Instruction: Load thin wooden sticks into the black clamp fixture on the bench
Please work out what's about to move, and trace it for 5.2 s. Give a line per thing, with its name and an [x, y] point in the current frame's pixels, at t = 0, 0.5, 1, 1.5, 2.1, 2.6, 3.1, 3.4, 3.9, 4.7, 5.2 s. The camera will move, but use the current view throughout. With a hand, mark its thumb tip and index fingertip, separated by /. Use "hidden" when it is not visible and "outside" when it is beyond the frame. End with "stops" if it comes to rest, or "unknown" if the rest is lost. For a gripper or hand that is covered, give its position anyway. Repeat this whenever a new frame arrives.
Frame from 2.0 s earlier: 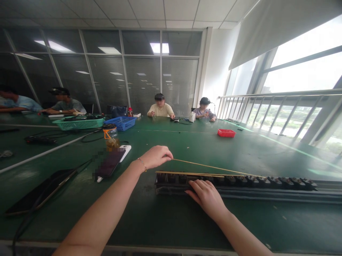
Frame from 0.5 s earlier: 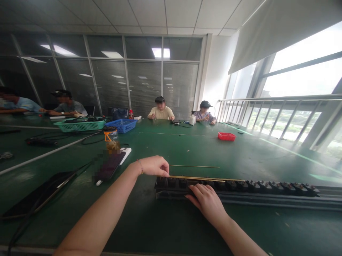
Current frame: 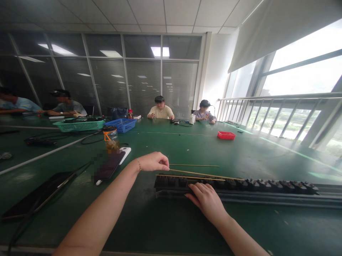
long black clamp fixture: [238, 191] [238, 191] [238, 191] [238, 191] [238, 191] [238, 191] [238, 191] [238, 191] [250, 190] [294, 193] [271, 191]
longer thin wooden stick: [192, 165] [192, 165] [192, 165] [192, 165] [192, 165] [192, 165] [192, 165] [192, 165] [192, 165] [192, 165] [185, 165]
thin wooden stick: [203, 174] [183, 168] [182, 166] [182, 166] [182, 166] [182, 166] [182, 166] [182, 166] [182, 166] [182, 166] [165, 165]
thin wooden stick: [191, 178] [191, 178] [191, 178] [193, 177] [183, 166] [182, 167] [182, 168] [182, 167] [178, 167] [178, 167] [164, 166]
left hand: [169, 170]/[167, 171] [157, 165]/[156, 167] [168, 162]/[167, 162] [169, 176]/[169, 177] [159, 166]/[159, 167] [158, 166]/[158, 168] [158, 166]/[159, 168] [158, 166]/[158, 168] [155, 165]/[155, 162] [154, 166]/[155, 168] [151, 164]/[153, 165]
right hand: [188, 194]/[189, 188] [188, 194]/[189, 189] [189, 194]/[190, 188] [189, 193]/[190, 188] [188, 194]/[189, 188] [188, 193]/[189, 188] [189, 193]/[190, 188] [188, 194]/[189, 189] [199, 194]/[201, 191] [270, 196]/[265, 189] [167, 170]/[168, 165]

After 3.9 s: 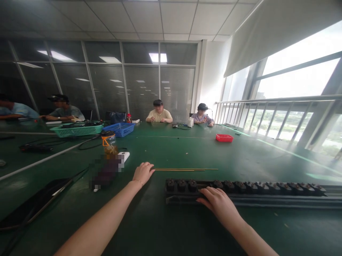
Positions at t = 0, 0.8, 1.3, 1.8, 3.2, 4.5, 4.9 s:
long black clamp fixture: [247, 194] [290, 196] [268, 194] [268, 194] [268, 194] [284, 193] [251, 184]
longer thin wooden stick: [187, 169] [187, 169] [185, 170] [184, 171] [283, 185] [199, 173] [199, 173]
thin wooden stick: [180, 170] [180, 170] [164, 171] [163, 172] [264, 183] [188, 173] [188, 173]
thin wooden stick: [177, 171] [177, 171] [163, 171] [161, 173] [259, 184] [180, 173] [180, 173]
left hand: [154, 170]/[153, 167] [153, 172]/[154, 173] [150, 170]/[152, 170] [145, 175]/[150, 170] [151, 173]/[151, 171] stops
right hand: [198, 199]/[200, 196] [267, 200]/[263, 193] [166, 175]/[166, 170] unknown

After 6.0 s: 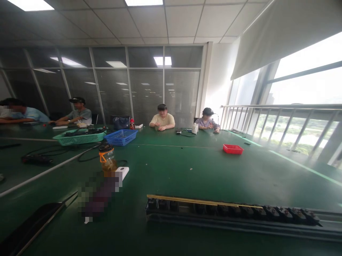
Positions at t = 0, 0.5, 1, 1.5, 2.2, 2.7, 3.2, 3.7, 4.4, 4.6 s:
long black clamp fixture: [235, 216] [235, 216] [235, 216] [237, 224] outside outside stops
longer thin wooden stick: [206, 202] [206, 202] [206, 202] [206, 202] [206, 202] [206, 202] [206, 202] [211, 215] [195, 193] [191, 204]

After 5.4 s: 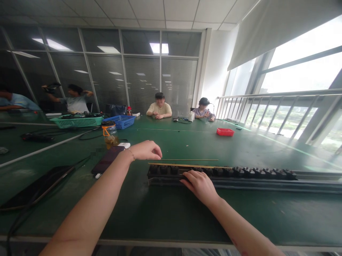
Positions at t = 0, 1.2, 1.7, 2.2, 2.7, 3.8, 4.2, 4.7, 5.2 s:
long black clamp fixture: [224, 177] [224, 177] [224, 177] [224, 177] [224, 177] [227, 179] [244, 179] [282, 180] [287, 181]
thin wooden stick: [190, 166] [183, 163] stops
left hand: [160, 159]/[160, 159] [159, 162]/[158, 162] [157, 159]/[159, 160] [161, 165]/[160, 165] [159, 159]/[160, 161] [155, 160]/[155, 163] stops
right hand: [183, 180]/[183, 176] [183, 180]/[184, 176] [183, 180]/[183, 175] [184, 180]/[184, 176] [185, 180]/[185, 176] [183, 180]/[186, 179] [202, 180]/[204, 179] [263, 180]/[262, 179] [245, 158]/[243, 158]

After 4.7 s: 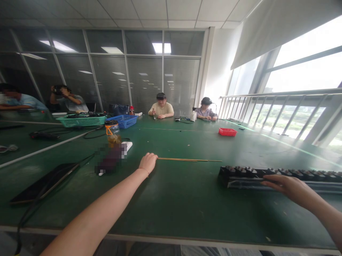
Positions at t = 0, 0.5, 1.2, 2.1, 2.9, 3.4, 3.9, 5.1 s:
long black clamp fixture: [284, 180] [289, 180] [289, 180] [289, 180] [289, 180] [289, 180] [289, 180] [276, 178]
longer thin wooden stick: [190, 159] [190, 159] [190, 161] [283, 165] [287, 169] stops
thin wooden stick: [182, 159] [182, 159] [171, 160] [264, 167] [269, 168] [189, 164] stops
thin wooden stick: [178, 160] [178, 160] [168, 160] [259, 168] [263, 169] [181, 163] stops
left hand: [156, 159]/[158, 160] [156, 158]/[158, 160] [155, 156]/[156, 157] [158, 155]/[156, 159] [159, 155]/[156, 160] [158, 156]/[157, 160] [152, 154]/[154, 153] [155, 159]/[156, 158]
right hand: [264, 180]/[264, 178] [246, 157]/[245, 157] unknown

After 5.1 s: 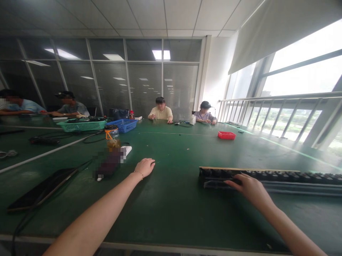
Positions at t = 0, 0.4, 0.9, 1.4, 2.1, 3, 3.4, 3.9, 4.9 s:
long black clamp fixture: [273, 182] [237, 181] [226, 181] stops
longer thin wooden stick: [256, 170] [256, 170] [256, 170] [198, 169] [202, 162] [187, 162] stops
thin wooden stick: [242, 169] [242, 169] [242, 169] [242, 169] [242, 169] [242, 169] [188, 169] [188, 158] [179, 162]
left hand: [155, 163]/[155, 162] [155, 163]/[156, 162] [158, 155]/[158, 157] [157, 169]/[158, 168] [162, 156]/[160, 156] [159, 154]/[160, 155] [162, 168]/[161, 168] [161, 154]/[161, 156] [161, 156]/[161, 156]
right hand: [227, 181]/[232, 179] [186, 180]/[189, 183] [183, 184]/[183, 179] stops

